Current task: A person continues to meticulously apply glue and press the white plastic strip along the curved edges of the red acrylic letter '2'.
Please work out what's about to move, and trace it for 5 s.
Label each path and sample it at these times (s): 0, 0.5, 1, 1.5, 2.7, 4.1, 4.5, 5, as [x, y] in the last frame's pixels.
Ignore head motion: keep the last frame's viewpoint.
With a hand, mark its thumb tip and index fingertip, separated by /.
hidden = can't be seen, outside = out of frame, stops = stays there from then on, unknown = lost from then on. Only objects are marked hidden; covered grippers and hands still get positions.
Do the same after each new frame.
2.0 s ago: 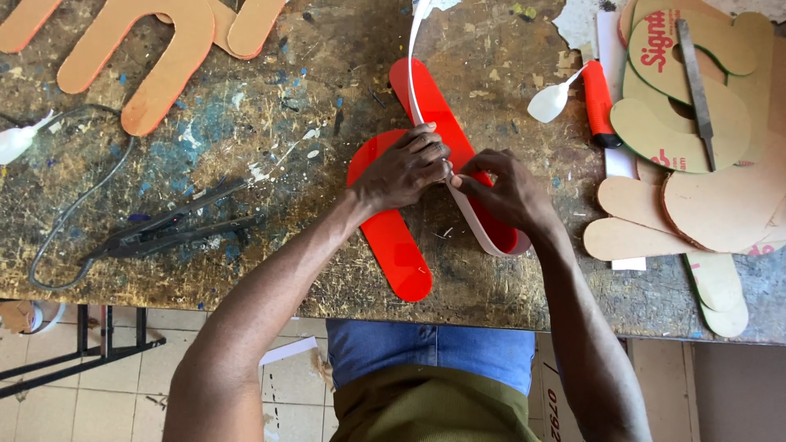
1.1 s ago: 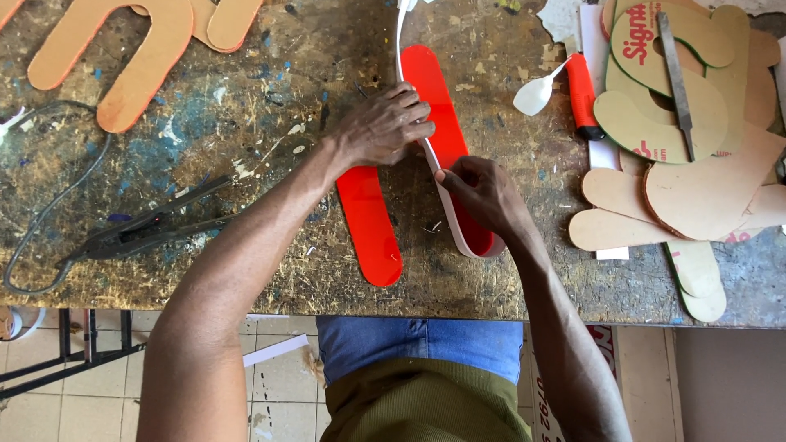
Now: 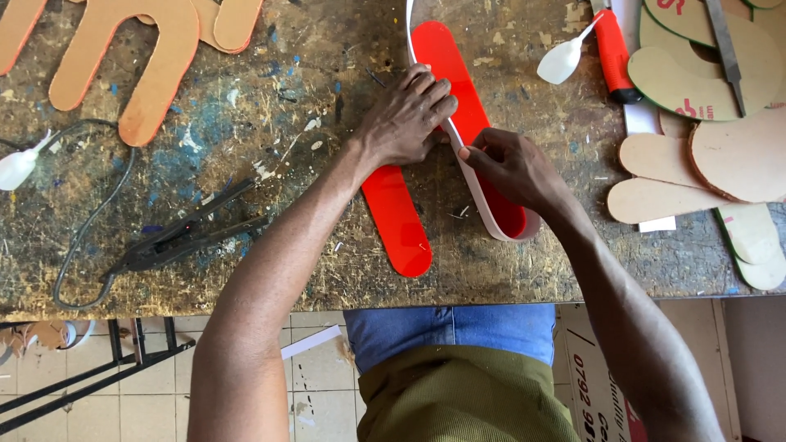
red acrylic letter: [468, 120] [474, 125] [486, 130] [489, 131] [481, 130] [504, 128] stops
long white plastic strip: [414, 64] [419, 65] [433, 75] [435, 75] [412, 91] [380, 97] [383, 82] [406, 104]
left hand: [437, 126]/[451, 101] [436, 122]/[454, 103] [450, 135]/[466, 120] [457, 150]/[475, 122] [397, 85]/[383, 68] [351, 117]/[356, 105] [352, 86]/[372, 74] [373, 118]/[396, 91]
right hand: [462, 151]/[477, 167] [465, 155]/[485, 177] [474, 160]/[497, 184] [476, 158]/[485, 178] [481, 158]/[497, 181] [493, 150]/[504, 172] stops

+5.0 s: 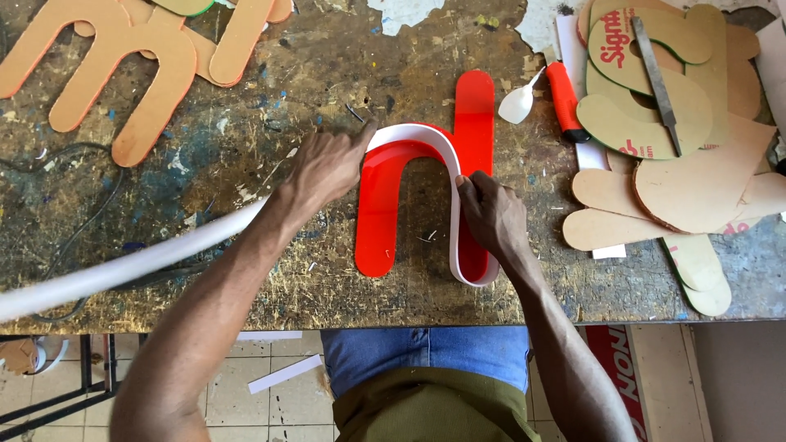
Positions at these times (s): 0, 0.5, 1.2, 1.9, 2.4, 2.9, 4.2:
red acrylic letter: [468, 160] [467, 161] [450, 163] stops
long white plastic strip: [378, 138] [394, 143] [438, 182] [354, 197] [360, 190] stops
left hand: [348, 149]/[371, 125] [381, 172]/[408, 120] [416, 182]/[439, 163] [432, 176]/[450, 174] [436, 179]/[447, 177] [442, 181]/[444, 179] [441, 175]/[446, 178]
right hand: [456, 179]/[470, 202] [458, 180]/[463, 187] [459, 188]/[457, 185] [461, 187]/[461, 188] [463, 194]/[477, 209] stops

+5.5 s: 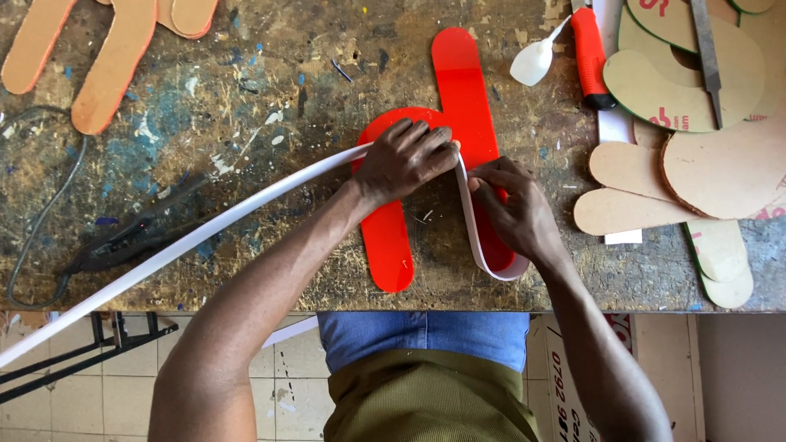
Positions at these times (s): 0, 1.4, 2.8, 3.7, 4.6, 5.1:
red acrylic letter: [467, 135] [467, 131] [464, 123] stops
small white glue bottle: [533, 61] [536, 59] [512, 96] [507, 101] [490, 118] [539, 67]
right hand: [471, 184]/[463, 182] [516, 83]/[548, 36] [491, 101]/[503, 83] [487, 106]/[498, 96] [474, 130]/[479, 116] [523, 77]/[550, 33]

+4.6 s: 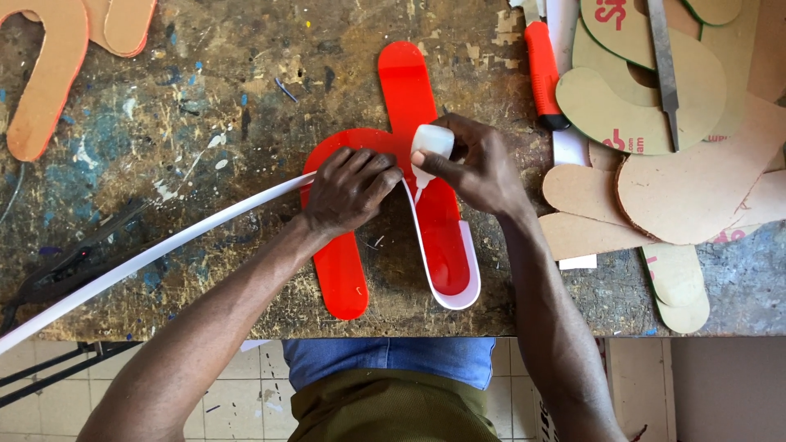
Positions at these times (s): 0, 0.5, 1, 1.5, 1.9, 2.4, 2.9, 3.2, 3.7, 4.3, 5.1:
red acrylic letter: [403, 147] [409, 149] [409, 149] [403, 147] [401, 141] [400, 144] [403, 139] [402, 137] [399, 145] [415, 156] [416, 165]
long white plastic strip: [302, 180] [303, 180] [302, 180] [300, 182] [304, 180] [305, 180] [305, 179] [298, 182] [269, 190] [285, 194] [287, 196]
small white glue bottle: [431, 147] [457, 105] [432, 116] stops
left hand: [389, 170]/[400, 173] [394, 166]/[397, 166] [388, 165]/[397, 171] [391, 168]/[395, 173] [394, 167]/[398, 168] [398, 166]/[405, 155] [386, 164]/[413, 150] [378, 168]/[405, 146] [338, 176]/[351, 146] [359, 171]/[365, 162] [361, 172]/[368, 174]
right hand: [414, 161]/[422, 144] [465, 103]/[490, 58] [501, 117]/[516, 103] [406, 186]/[418, 177] [403, 176]/[412, 167] [401, 169]/[402, 165] [398, 164]/[411, 166] [397, 163]/[403, 167] [391, 166]/[398, 170] [409, 180]/[409, 176] [407, 190]/[409, 191]

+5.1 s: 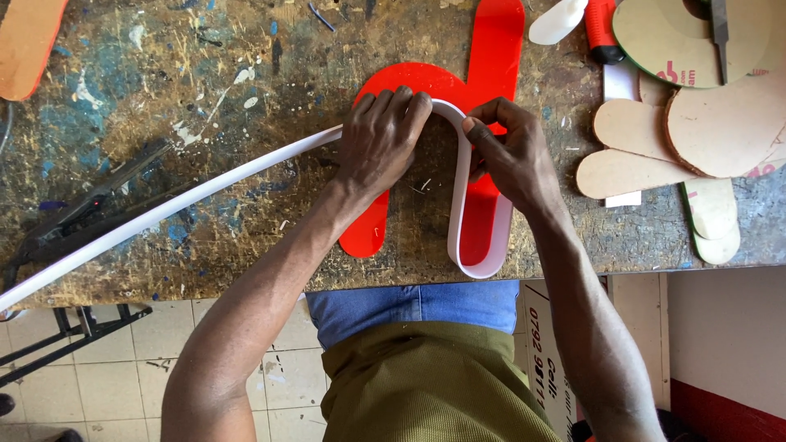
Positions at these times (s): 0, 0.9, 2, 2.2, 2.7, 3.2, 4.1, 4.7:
left hand: [411, 108]/[423, 107] [427, 104]/[435, 106] [431, 103]/[436, 103] [432, 103]/[435, 104] [434, 103]/[435, 105] [427, 105]/[433, 102] [432, 104]/[434, 105] [433, 104]/[435, 101]
right hand: [470, 122]/[466, 126] [470, 118]/[461, 115] [469, 120]/[463, 122] [470, 121]/[465, 128] [467, 123]/[467, 127] [466, 127]/[449, 118] [492, 160]/[457, 149] [491, 161]/[458, 147]

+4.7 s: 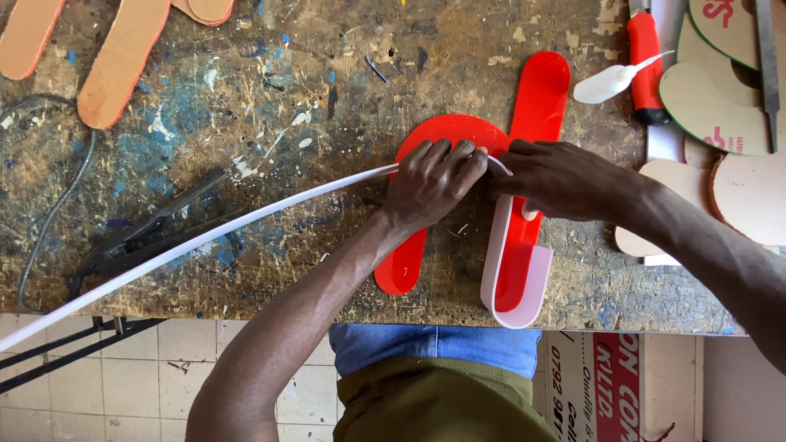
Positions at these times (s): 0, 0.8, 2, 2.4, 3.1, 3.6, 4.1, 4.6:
red acrylic letter: [511, 145] [513, 142] [520, 161] [520, 178] [524, 172] [517, 169] [517, 174] [513, 154]
long white plastic strip: [381, 172] [381, 169] [380, 170] [380, 170] [387, 167] [393, 162] [400, 155] [404, 152]
small white glue bottle: [605, 83] [605, 83] [605, 83] [605, 83] [580, 99] [551, 133] [548, 143] [548, 142]
left hand: [478, 158]/[480, 155] [476, 159]/[480, 157] [467, 154]/[476, 157] [470, 167]/[468, 173] [470, 171]/[475, 173] [463, 180]/[472, 177] [470, 175]/[479, 173] [471, 180]/[477, 177]
right hand: [528, 209]/[496, 194] [525, 212]/[499, 195] [559, 195]/[552, 174] [576, 181]/[552, 192] [559, 102]/[584, 84] [541, 122]/[539, 114] [527, 136]/[539, 122] [526, 136]/[534, 121]

